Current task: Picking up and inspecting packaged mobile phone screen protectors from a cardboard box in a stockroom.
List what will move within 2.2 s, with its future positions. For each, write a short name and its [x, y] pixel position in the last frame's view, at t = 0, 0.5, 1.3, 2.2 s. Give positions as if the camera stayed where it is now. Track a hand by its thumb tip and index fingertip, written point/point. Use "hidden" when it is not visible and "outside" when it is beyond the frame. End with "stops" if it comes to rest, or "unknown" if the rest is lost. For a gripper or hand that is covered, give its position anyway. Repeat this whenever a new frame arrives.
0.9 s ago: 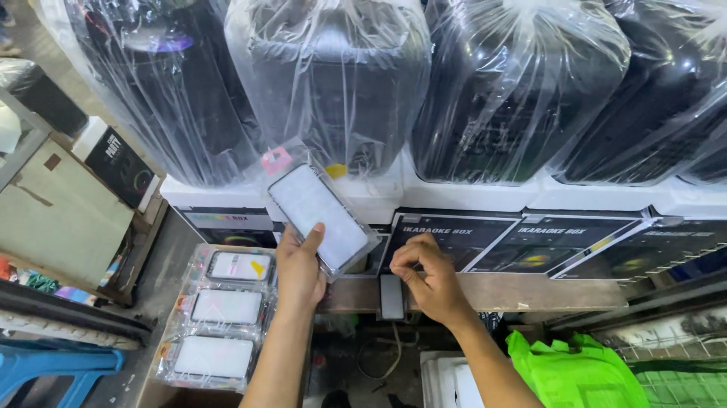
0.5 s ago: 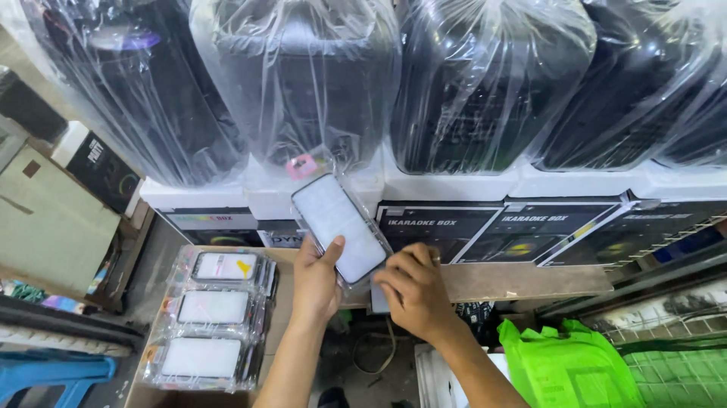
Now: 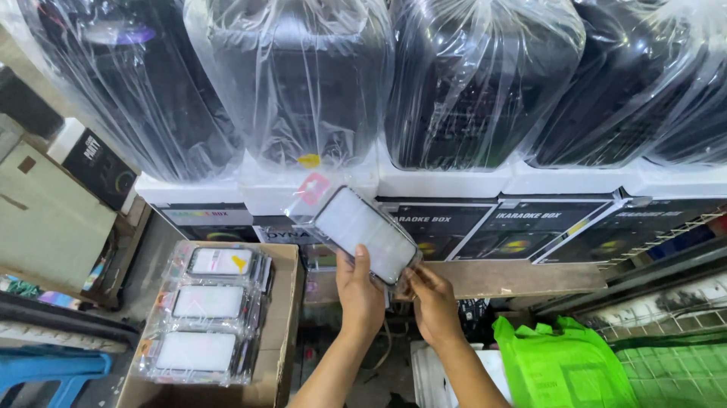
black-edged white screen protector: [365, 235] [379, 254] [431, 281] [391, 289]
clear plastic sleeve with pink tab: [356, 229] [354, 239] [344, 240] [388, 276]
left hand: [356, 246]/[357, 230] [307, 223]/[326, 210] [330, 236]/[340, 220] [382, 280]/[385, 262]
right hand: [409, 273]/[403, 267] [421, 282]/[419, 283] [456, 308]/[457, 301] [414, 310]/[420, 284]

